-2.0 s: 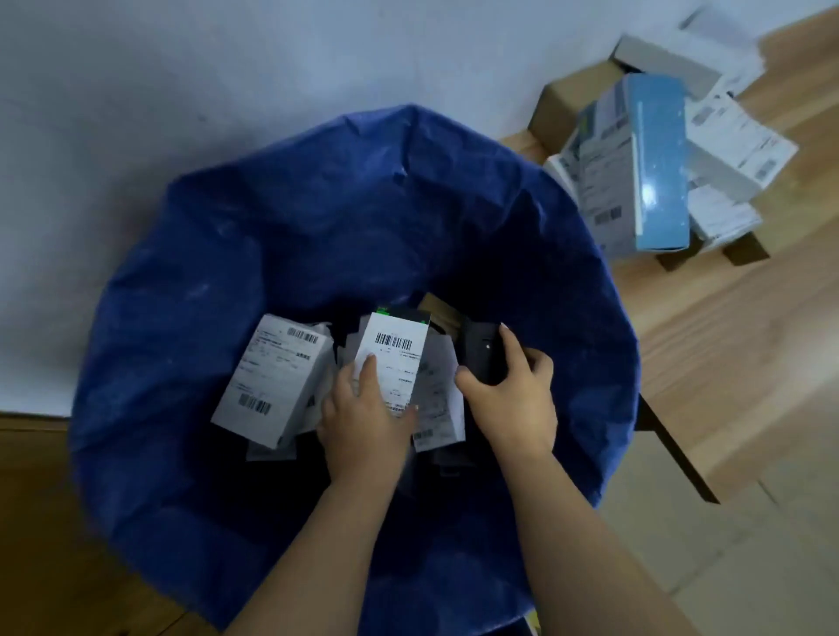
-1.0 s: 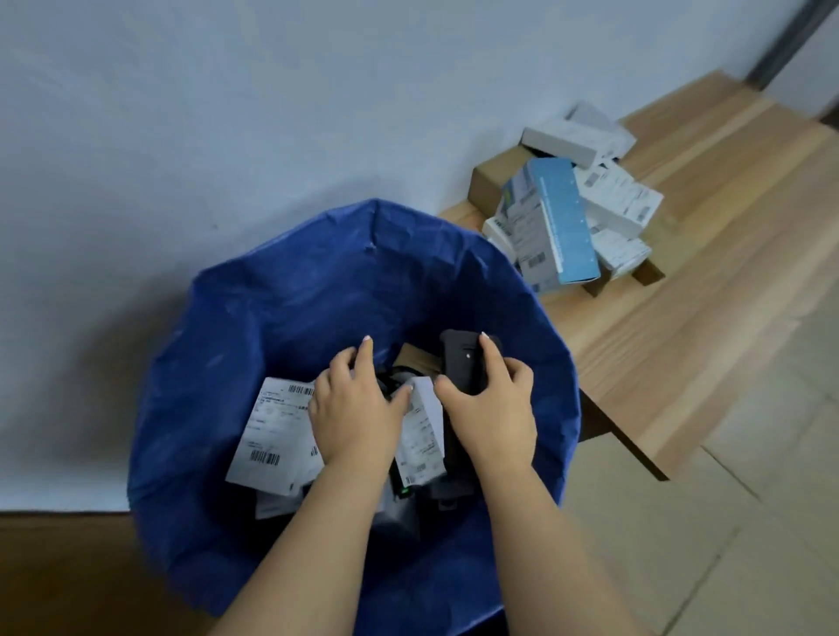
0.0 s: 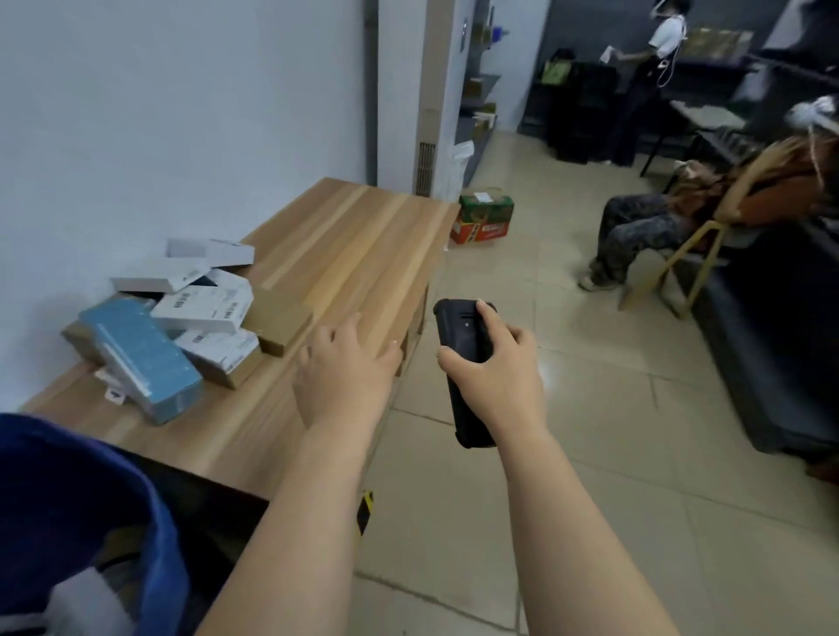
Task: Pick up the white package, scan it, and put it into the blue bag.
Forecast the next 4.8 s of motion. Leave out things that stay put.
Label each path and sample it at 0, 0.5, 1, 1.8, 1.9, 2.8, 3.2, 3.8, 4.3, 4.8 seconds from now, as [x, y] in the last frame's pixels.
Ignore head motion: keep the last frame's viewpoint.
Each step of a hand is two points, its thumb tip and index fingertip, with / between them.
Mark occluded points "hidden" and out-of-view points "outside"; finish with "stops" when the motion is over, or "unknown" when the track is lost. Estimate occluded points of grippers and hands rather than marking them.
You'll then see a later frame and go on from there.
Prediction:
black handheld scanner: [468, 371] [500, 286] [443, 211] [295, 201] [282, 207] [268, 259] [269, 245] [301, 201] [315, 172] [301, 184]
white package with central barcode label: [203, 308] [203, 308] [203, 308] [203, 308] [203, 308] [201, 302] [212, 287] [226, 229] [245, 213] [251, 225]
left hand: [392, 336]/[350, 307] [427, 253]/[390, 238] [379, 196]/[349, 187] [257, 213]/[222, 223] [245, 216]/[209, 227] [241, 293]/[196, 307] [252, 286]/[209, 291] [273, 252]/[224, 228] [287, 234]/[237, 205] [287, 238]/[255, 226]
right hand: [446, 345]/[483, 295] [482, 265]/[505, 232] [427, 197]/[444, 173] [278, 194]/[260, 172] [266, 200]/[246, 178] [251, 259]/[233, 245] [256, 243]/[227, 230] [301, 198]/[257, 189] [316, 168]/[272, 152] [303, 179]/[247, 144]

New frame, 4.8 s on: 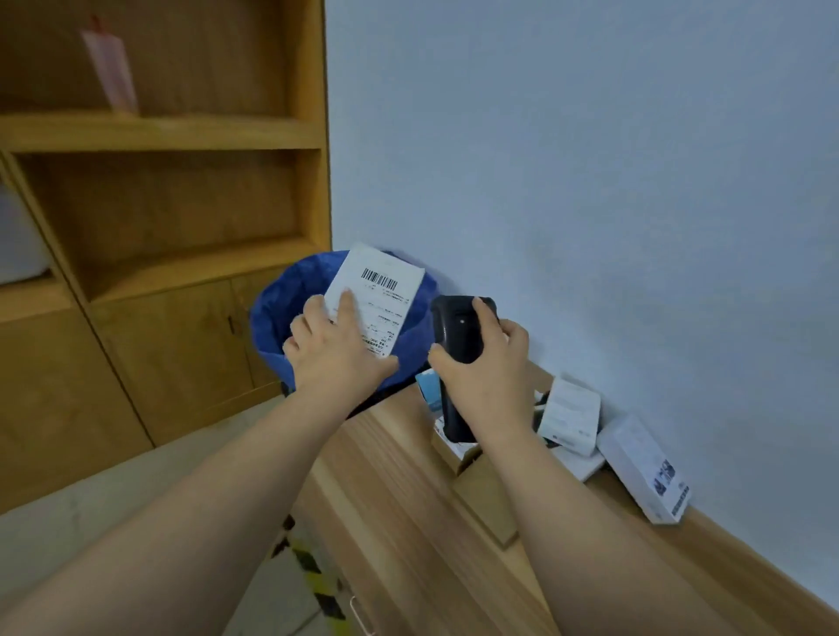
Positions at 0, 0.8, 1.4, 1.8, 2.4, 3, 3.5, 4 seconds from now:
black handheld scanner: [463, 365] [164, 273] [266, 234] [346, 237] [355, 311] [358, 343] [349, 327] [361, 219]
white package with central barcode label: [372, 302] [83, 248] [229, 222] [330, 240] [361, 322] [365, 353] stops
left hand: [397, 355]/[342, 286] [101, 279]/[26, 228] [236, 234]/[202, 198] [314, 241]/[306, 211] [338, 307]/[349, 284] [338, 339]/[355, 314] [346, 314]/[358, 300] [366, 216]/[385, 209]
right hand: [435, 344]/[478, 295] [134, 260]/[171, 220] [251, 226]/[274, 202] [334, 234]/[361, 220] [352, 302]/[381, 303] [354, 333]/[381, 340] [348, 318]/[376, 323] [353, 214]/[384, 208]

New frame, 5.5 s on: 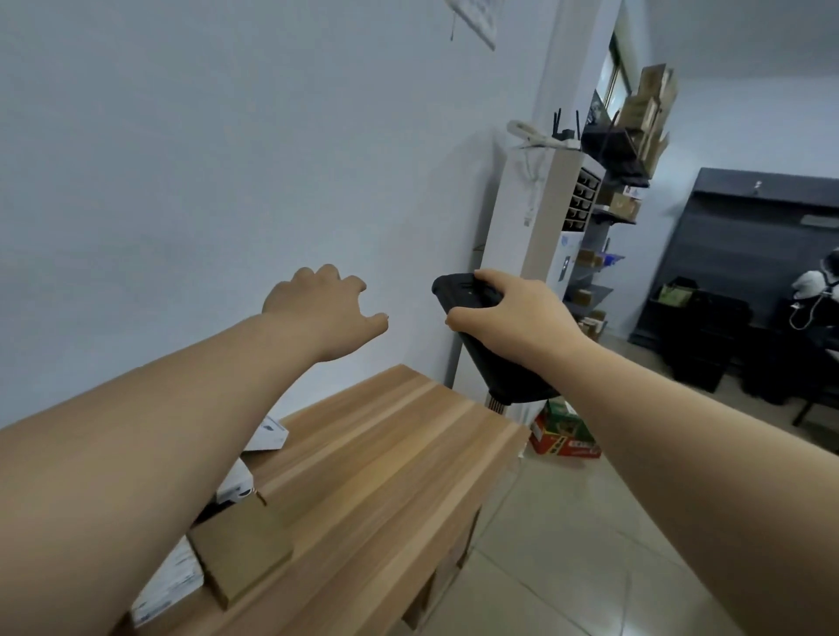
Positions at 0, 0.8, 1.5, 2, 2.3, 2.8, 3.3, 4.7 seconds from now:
black handheld scanner: [490, 338] [425, 273] [332, 358] [319, 408] [318, 419] [339, 415] [398, 426] [404, 436]
white package with product photos: [266, 434] [266, 434] [266, 434] [247, 430] [238, 439] [255, 443] [338, 472] [347, 484]
left hand: [383, 309]/[361, 278] [379, 270]/[355, 254] [288, 369]/[256, 364] [273, 437]/[249, 411] [258, 448]/[248, 413] [276, 440]/[264, 419] [367, 471]/[348, 450] [368, 462]/[344, 459]
right hand: [452, 311]/[460, 280] [407, 264]/[403, 254] [317, 350]/[309, 333] [304, 402]/[300, 387] [304, 412]/[300, 398] [325, 408]/[321, 392] [384, 422]/[374, 407] [393, 432]/[380, 415]

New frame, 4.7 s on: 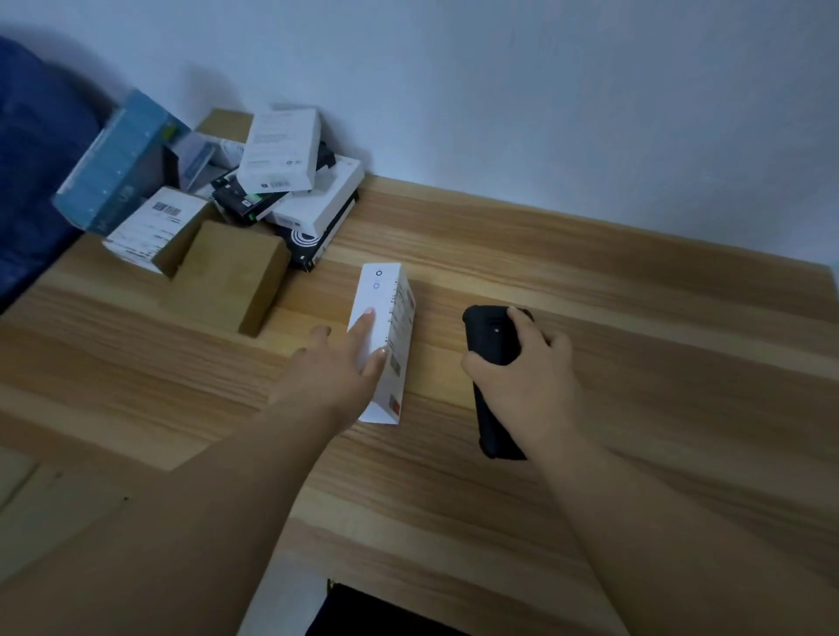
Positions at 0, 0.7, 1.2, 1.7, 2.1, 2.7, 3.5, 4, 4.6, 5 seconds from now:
black handheld scanner: [499, 380] [465, 367] [473, 343] [510, 155] [578, 37] outside hidden outside outside outside
white package with product photos: [383, 341] [331, 352] [331, 313] [232, 52] outside outside hidden hidden outside outside
left hand: [379, 343]/[368, 303] [377, 378]/[291, 326] [366, 355]/[277, 290] [226, 182]/outside [126, 144]/outside outside unknown
right hand: [470, 350]/[514, 300] [439, 338]/[477, 294] [444, 310]/[482, 267] [433, 121]/[430, 15] [427, 14]/outside outside unknown

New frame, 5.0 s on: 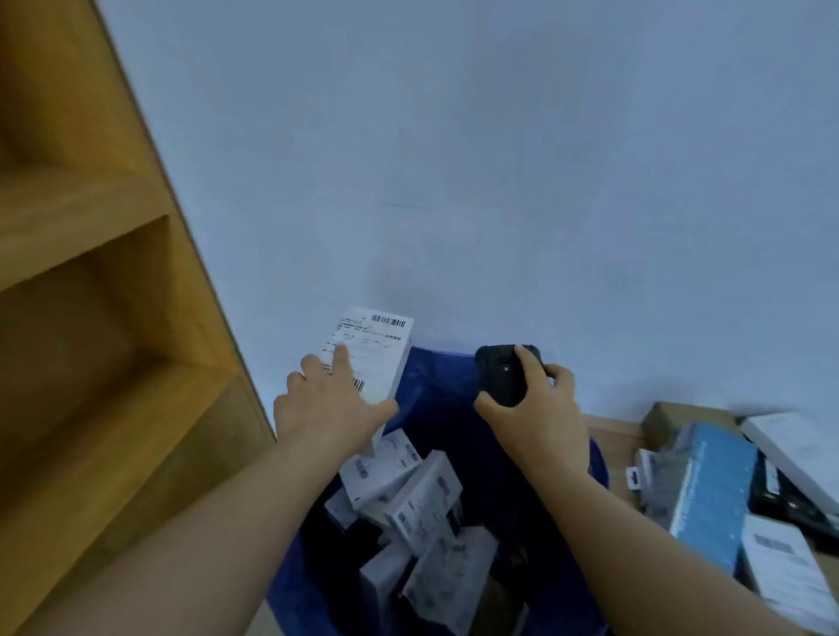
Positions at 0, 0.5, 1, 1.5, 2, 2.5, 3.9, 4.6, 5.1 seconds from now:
black handheld scanner: [511, 397] [542, 490] [500, 524] [502, 511] [638, 516] outside outside outside outside
white package with product photos: [366, 365] [460, 461] [430, 483] [456, 548] [456, 548] [456, 548] [456, 548] [456, 548] hidden
left hand: [394, 391]/[337, 339] [479, 502]/[440, 436] [441, 522]/[416, 458] [441, 476]/[431, 436] [561, 434]/[555, 389] outside outside outside outside
right hand: [485, 390]/[519, 346] [521, 477]/[559, 447] [484, 510]/[521, 490] [487, 495]/[530, 478] [619, 477]/[694, 465] outside outside outside outside

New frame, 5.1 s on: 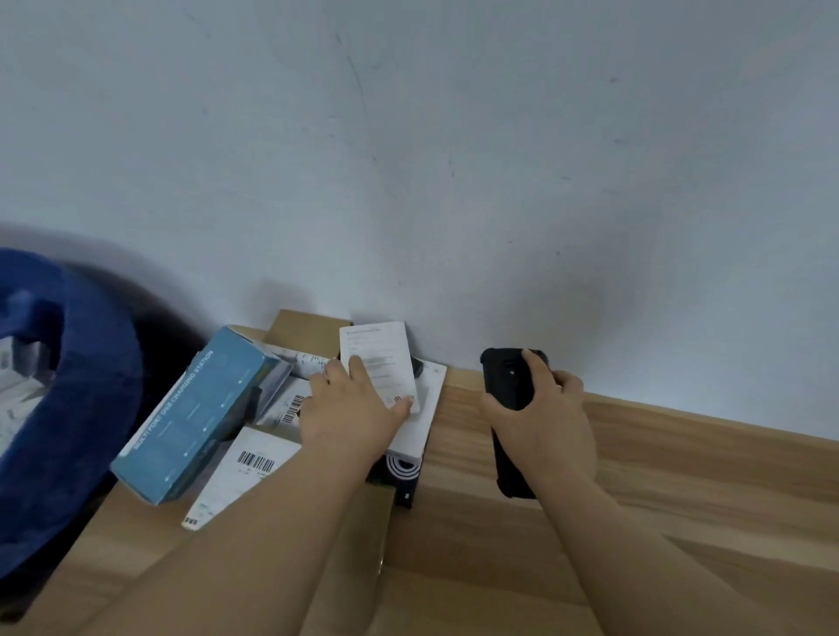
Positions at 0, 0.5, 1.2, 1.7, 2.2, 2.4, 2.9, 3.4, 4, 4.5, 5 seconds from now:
black handheld scanner: [516, 421] [505, 411] [686, 515] outside [688, 603] [660, 583] [606, 555] [606, 538] [719, 536] [788, 586] outside
white package with grey printed text: [379, 366] [372, 365] [507, 459] [546, 561] [528, 531] [493, 533] [441, 540] [444, 503] [451, 420] [422, 437] [121, 614]
left hand: [409, 389]/[350, 349] [425, 392]/[367, 353] [590, 527]/[533, 454] outside/[579, 558] [582, 596]/[573, 538] [541, 573]/[505, 518] [524, 577]/[412, 540] [511, 553]/[425, 498] [486, 514]/[465, 404] [468, 563]/[423, 442] outside
right hand: [491, 391]/[528, 347] [479, 389]/[509, 354] [661, 488]/[687, 433] [698, 608]/[718, 549] [660, 576]/[678, 514] [631, 557]/[651, 495] [579, 532]/[597, 477] [578, 517]/[592, 458] [691, 545]/[639, 441] [762, 629]/[675, 495] outside/[415, 550]

